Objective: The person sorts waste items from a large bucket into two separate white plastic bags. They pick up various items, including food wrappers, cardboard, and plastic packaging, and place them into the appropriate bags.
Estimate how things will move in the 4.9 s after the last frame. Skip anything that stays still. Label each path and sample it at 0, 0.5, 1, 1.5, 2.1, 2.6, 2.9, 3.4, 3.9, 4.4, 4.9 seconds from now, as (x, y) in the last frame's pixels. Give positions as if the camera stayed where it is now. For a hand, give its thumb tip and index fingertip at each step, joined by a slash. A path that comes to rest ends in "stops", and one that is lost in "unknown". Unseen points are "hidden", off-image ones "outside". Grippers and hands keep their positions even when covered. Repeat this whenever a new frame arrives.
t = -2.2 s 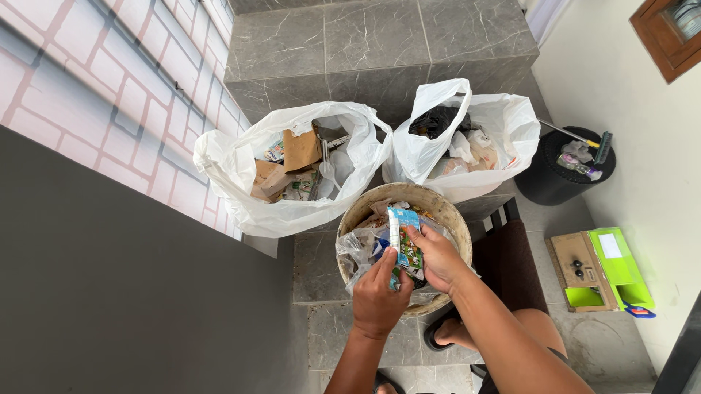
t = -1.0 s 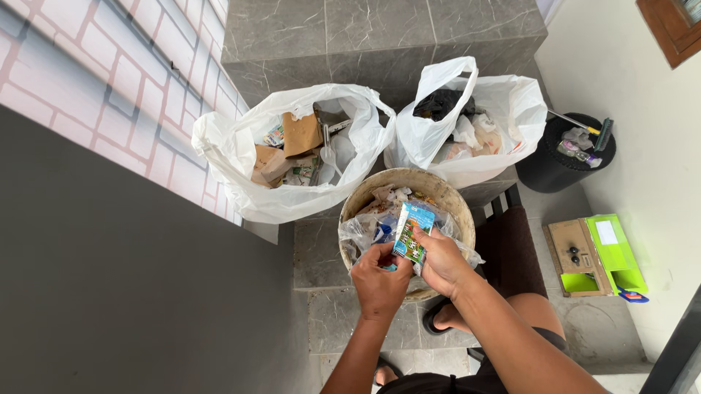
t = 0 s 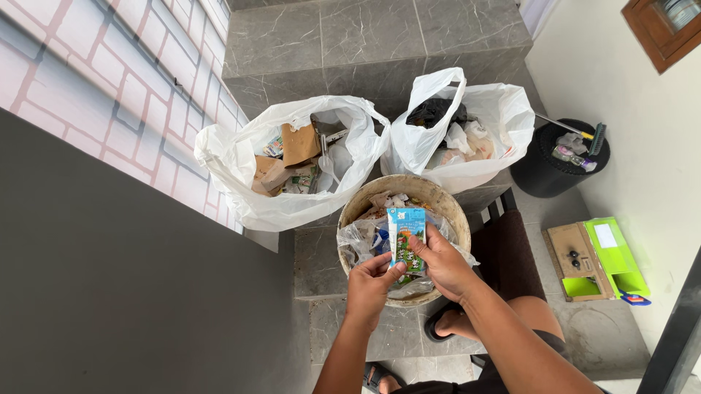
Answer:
blue printed drink carton: (407, 240) (404, 252) (392, 252) (392, 259) (385, 249) (306, 180) (267, 147) stops
left hand: (402, 264)/(397, 254) (400, 268)/(402, 274) (388, 257)/(392, 271) (379, 245)/(391, 252) (363, 235)/(381, 241) (295, 244)/(299, 237) (310, 249)/(311, 241) (396, 283)/(380, 276) (376, 280)/(375, 244) (374, 288)/(358, 234) (387, 294)/(356, 230)
right hand: (413, 236)/(403, 224) (413, 245)/(401, 245) (410, 251)/(401, 253) (406, 258)/(402, 247) (408, 257)/(402, 255) (321, 180)/(318, 176) (331, 175)/(324, 170) (424, 257)/(415, 245) (408, 270)/(382, 241) (428, 247)/(414, 246) (414, 248)/(401, 238)

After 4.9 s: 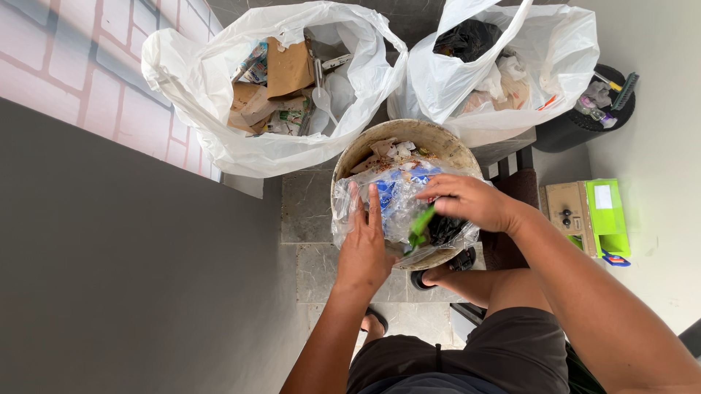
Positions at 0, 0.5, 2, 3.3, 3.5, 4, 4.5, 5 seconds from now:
blue and clear plastic wrapper: (399, 194) (401, 193) (415, 216) (438, 197) (437, 198) (463, 201) (574, 155) (553, 46)
left hand: (395, 261)/(366, 184) (407, 253)/(374, 182) (396, 236)/(391, 206) (421, 213)/(422, 197) (400, 212)/(413, 202) (414, 248)/(436, 186) (389, 200)/(423, 156) (472, 94)/(460, 47)
right hand: (434, 211)/(420, 197) (422, 206)/(418, 201) (435, 226)/(426, 195) (477, 196)/(474, 172) (476, 195)/(473, 172) (487, 209)/(467, 177) (580, 172)/(540, 144) (570, 67)/(605, 29)

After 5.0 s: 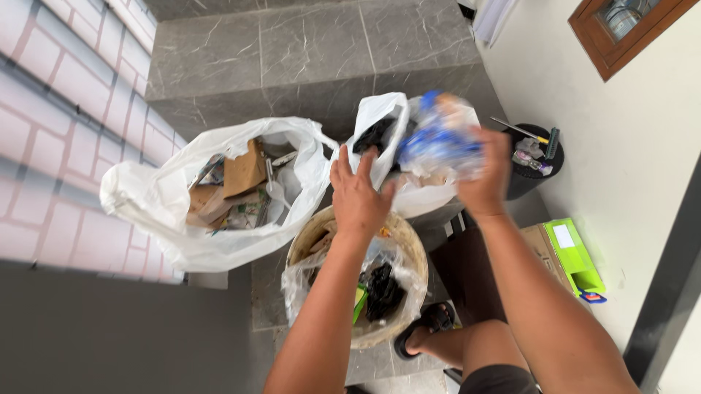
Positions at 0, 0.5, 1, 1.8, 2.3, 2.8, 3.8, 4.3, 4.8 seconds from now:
blue and clear plastic wrapper: (440, 142) (404, 153) (411, 164) (399, 164) stops
bunch of black plastic and green wrapper: (376, 293) (376, 293) (376, 293) (376, 293) (376, 293) (376, 276) (375, 275) (389, 277) (415, 286)
clear plastic bag with food scraps: (372, 282) (372, 282) (372, 282) (372, 282) (354, 276) (353, 271) (363, 280) (357, 280) (361, 284)
left hand: (388, 186)/(369, 153) (350, 187)/(349, 169) (345, 182)/(350, 157) (329, 250)/(316, 231) (311, 329)/(291, 280) (307, 322)/(302, 274) (330, 338)/(311, 274) (321, 333)/(300, 270) (322, 331)/(299, 269)
right hand: (456, 156)/(470, 129) (417, 170)/(406, 148) (395, 198)/(384, 169) (430, 250)/(417, 241) (361, 306)/(346, 283) (342, 304)/(336, 285) (385, 321)/(360, 292) (389, 276)/(379, 260) (420, 280)/(407, 266)

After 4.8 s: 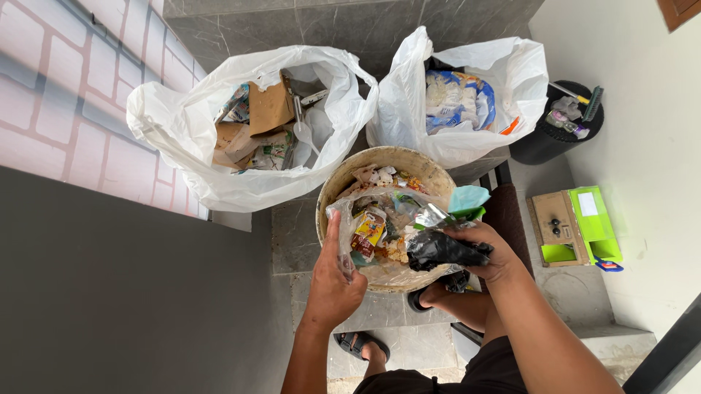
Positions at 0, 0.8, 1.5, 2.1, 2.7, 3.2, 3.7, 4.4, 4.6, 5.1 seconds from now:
bunch of black plastic and green wrapper: (447, 238) (464, 88) (456, 85) (461, 82) (467, 78) (476, 81) stops
white tissue and yellow-brown wrapper bunch: (378, 233) (378, 233) (378, 233) (378, 233) (378, 233) (378, 233) (378, 233) (393, 233) (387, 236) (394, 242)
white plastic bag: (458, 101) (458, 101) (446, 98) (440, 98) (462, 79) (459, 88) stops
left hand: (353, 273)/(332, 209) (347, 240)/(311, 201) (529, 80)/(539, 63) (522, 63)/(513, 64) (398, 99)/(409, 50) (370, 192)/(362, 150) (337, 282)/(335, 258) (358, 261)/(358, 265) (361, 258)/(361, 265) (358, 260)/(356, 269)
right hand: (453, 232)/(440, 217) (470, 99)/(480, 82) (451, 112)/(471, 79) (453, 81)/(462, 61) (472, 98)/(482, 68) (463, 166)/(456, 153) (363, 246)/(350, 234) (434, 264)/(412, 237) (421, 261)/(389, 236) (411, 248)/(392, 233)

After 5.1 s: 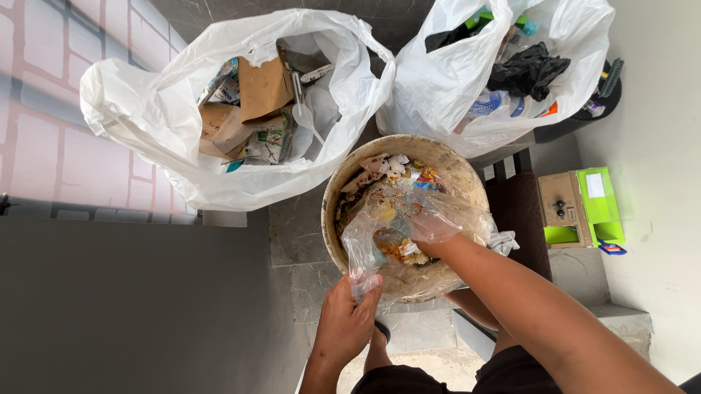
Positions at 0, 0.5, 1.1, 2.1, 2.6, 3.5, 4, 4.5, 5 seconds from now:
white tissue and yellow-brown wrapper bunch: (412, 247) (450, 241) (559, 135) (508, 57) stops
small blue bottle cap: (439, 253) (439, 253) (439, 253) (418, 246) (408, 242) hidden hidden hidden hidden
clear plastic bag with food scraps: (407, 241) (413, 242) (416, 234) (411, 238) (412, 244) (415, 233) (434, 228) (425, 232) (406, 223)
left hand: (378, 279)/(375, 287) (400, 278)/(389, 278) (392, 272)/(374, 269) (396, 281)/(390, 274) (386, 290)/(376, 282) (390, 289)/(339, 214) (392, 245)/(382, 220) (393, 249)/(375, 215) (434, 241)/(435, 219)
right hand: (423, 246)/(402, 229) (446, 245)/(439, 230) (562, 129)/(550, 119) (424, 248)/(422, 247) (417, 238)/(412, 235) (471, 262)/(480, 190) (496, 213)/(488, 206) (480, 219)/(471, 212) (462, 281)/(460, 205)

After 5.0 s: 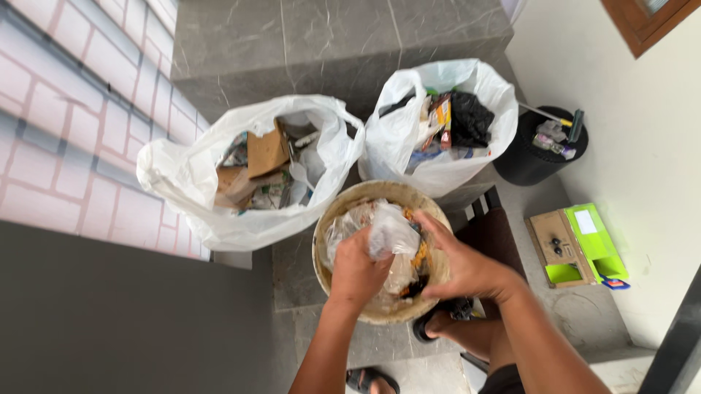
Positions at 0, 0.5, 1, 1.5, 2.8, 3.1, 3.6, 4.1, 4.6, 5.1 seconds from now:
clear plastic bag with food scraps: (381, 246) (387, 216) (375, 210) (383, 205) (539, 95) (511, 95) (401, 138) (404, 137) (407, 136) hidden
white plastic bag: (440, 125) (440, 125) (440, 125) (440, 125) (441, 121) (428, 132) (445, 115) (437, 111) (441, 115) (444, 116)
left hand: (393, 252)/(392, 235) (378, 204)/(378, 200) (400, 214)/(390, 211) (392, 211)/(396, 211) (440, 126)/(423, 95) (392, 136)/(396, 130) (389, 115)/(379, 72) (394, 112)/(386, 61) (379, 121)/(370, 73) (389, 121)/(387, 63)
right hand: (423, 287)/(418, 226) (401, 239)/(401, 218) (399, 224)/(390, 210) (389, 259)/(407, 207) (557, 121)/(538, 102) (509, 116)/(514, 101) (413, 171)/(399, 154) (378, 127)/(367, 110) (435, 142)/(440, 114) (433, 146)/(442, 129)

